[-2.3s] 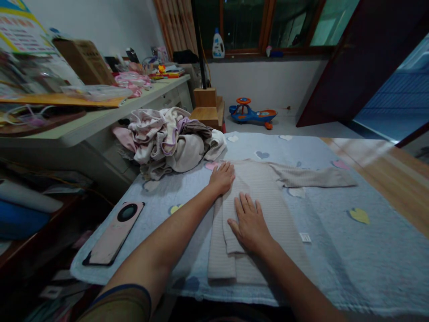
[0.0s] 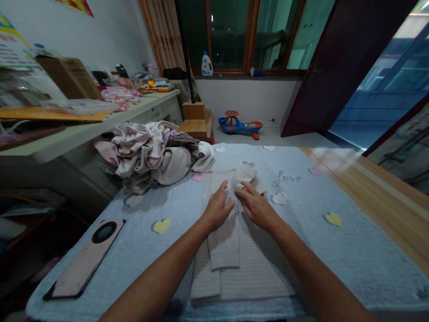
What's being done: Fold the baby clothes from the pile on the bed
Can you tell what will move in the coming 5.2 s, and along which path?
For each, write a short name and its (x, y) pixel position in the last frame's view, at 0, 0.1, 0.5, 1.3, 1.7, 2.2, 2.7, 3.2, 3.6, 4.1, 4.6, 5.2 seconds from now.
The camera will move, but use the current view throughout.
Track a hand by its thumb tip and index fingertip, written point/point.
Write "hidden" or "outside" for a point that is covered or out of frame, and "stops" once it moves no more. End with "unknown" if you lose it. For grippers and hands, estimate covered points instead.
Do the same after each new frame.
beige ribbed long-sleeve baby shirt: (239, 218) (239, 218) (240, 220) (236, 221) (228, 222) stops
left hand: (232, 203)/(226, 181) (233, 201)/(226, 179) (232, 191)/(240, 178) (216, 171)/(219, 168) (197, 187)/(202, 181) (195, 192)/(198, 189) (223, 181)/(223, 178) (223, 177)/(226, 177) (235, 176)/(232, 174) (233, 174)/(235, 172) (247, 192)/(243, 181) (252, 206)/(246, 190)
right hand: (246, 201)/(237, 192) (249, 207)/(240, 195) (274, 235)/(273, 221) (270, 260)/(270, 230) (265, 275)/(249, 255) (260, 289)/(255, 266) (263, 279)/(252, 274) (265, 283)/(251, 278) (263, 282)/(249, 278) (255, 284)/(249, 287) (254, 267)/(245, 243) (253, 190)/(253, 187)

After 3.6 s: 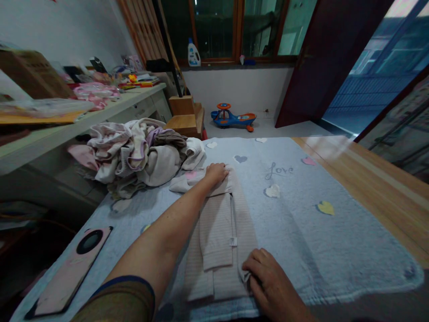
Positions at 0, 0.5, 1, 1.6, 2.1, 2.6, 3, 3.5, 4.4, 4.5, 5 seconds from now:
left hand: (226, 172)/(224, 170) (225, 170)/(226, 167) (239, 187)/(236, 177) (244, 202)/(239, 185) stops
right hand: (256, 278)/(242, 275) (248, 282)/(242, 286) (248, 264)/(238, 240) (245, 185)/(245, 182) (251, 172)/(247, 168) (249, 164)/(247, 163) (250, 167)/(248, 158) (246, 167)/(241, 163) (240, 162)/(236, 163) (240, 162)/(236, 161) (239, 164)/(233, 164)

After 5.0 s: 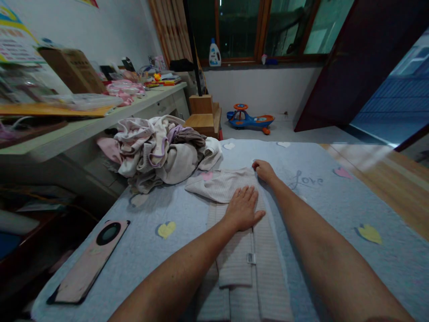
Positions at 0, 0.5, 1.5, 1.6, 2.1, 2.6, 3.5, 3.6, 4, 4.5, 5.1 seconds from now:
left hand: (265, 212)/(258, 192) (265, 211)/(258, 192) (252, 204)/(251, 192) (237, 197)/(235, 186) (208, 188)/(194, 181) (191, 187)/(189, 186) (186, 197)/(180, 186) (185, 197)/(180, 186) (183, 194)/(178, 185) (178, 186)/(178, 183) (182, 195)/(165, 183)
right hand: (259, 169)/(252, 168) (259, 164)/(255, 161) (272, 185)/(272, 175) (268, 189)/(266, 179) (244, 201)/(245, 189) (249, 197)/(249, 187) (250, 173)/(246, 171) (249, 172)/(247, 171) (250, 174)/(248, 169) (238, 190)/(240, 181) (263, 275)/(261, 258)

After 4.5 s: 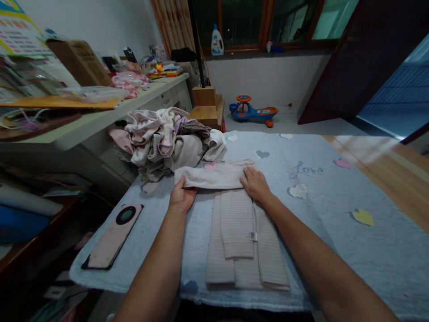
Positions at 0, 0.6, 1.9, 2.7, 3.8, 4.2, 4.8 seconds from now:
left hand: (185, 174)/(186, 171) (190, 182)/(174, 171) (262, 232)/(263, 225) (276, 269)/(272, 232) (268, 254)/(270, 235) (189, 184)/(181, 177) (189, 177)/(185, 178)
right hand: (241, 179)/(243, 171) (264, 249)/(262, 236) (288, 281)/(277, 274) (283, 265)/(274, 256) (246, 174)/(249, 164) (248, 175)/(249, 162) (244, 175)/(244, 165)

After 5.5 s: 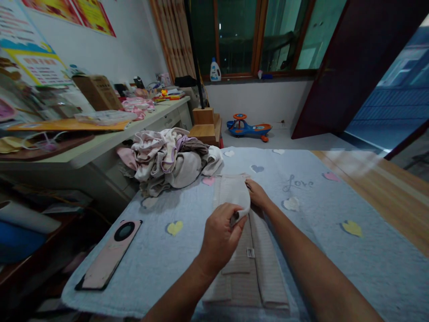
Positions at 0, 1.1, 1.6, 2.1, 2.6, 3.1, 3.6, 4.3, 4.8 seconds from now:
left hand: (244, 217)/(245, 216) (234, 195)/(233, 195) (234, 196)/(233, 193) (231, 196)/(233, 194) (253, 202)/(251, 190) (256, 191)/(250, 180) (252, 205)/(251, 192) (249, 235)/(253, 219) (254, 268)/(253, 236)

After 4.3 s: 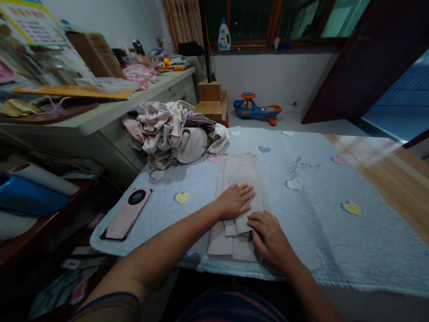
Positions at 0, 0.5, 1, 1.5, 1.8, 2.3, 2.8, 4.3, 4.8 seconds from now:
left hand: (251, 208)/(256, 195) (254, 234)/(255, 208) (245, 235)/(249, 213) (209, 229)/(228, 221) (210, 239)/(228, 232) (214, 236)/(227, 232) (228, 234)/(237, 222) (232, 191)/(233, 190) (228, 186)/(228, 182)
right hand: (255, 230)/(246, 226) (260, 235)/(253, 228) (263, 232)/(254, 224) (279, 237)/(265, 226) (278, 242)/(263, 232) (277, 240)/(265, 231) (266, 236)/(254, 223) (259, 194)/(255, 193) (259, 191)/(258, 185)

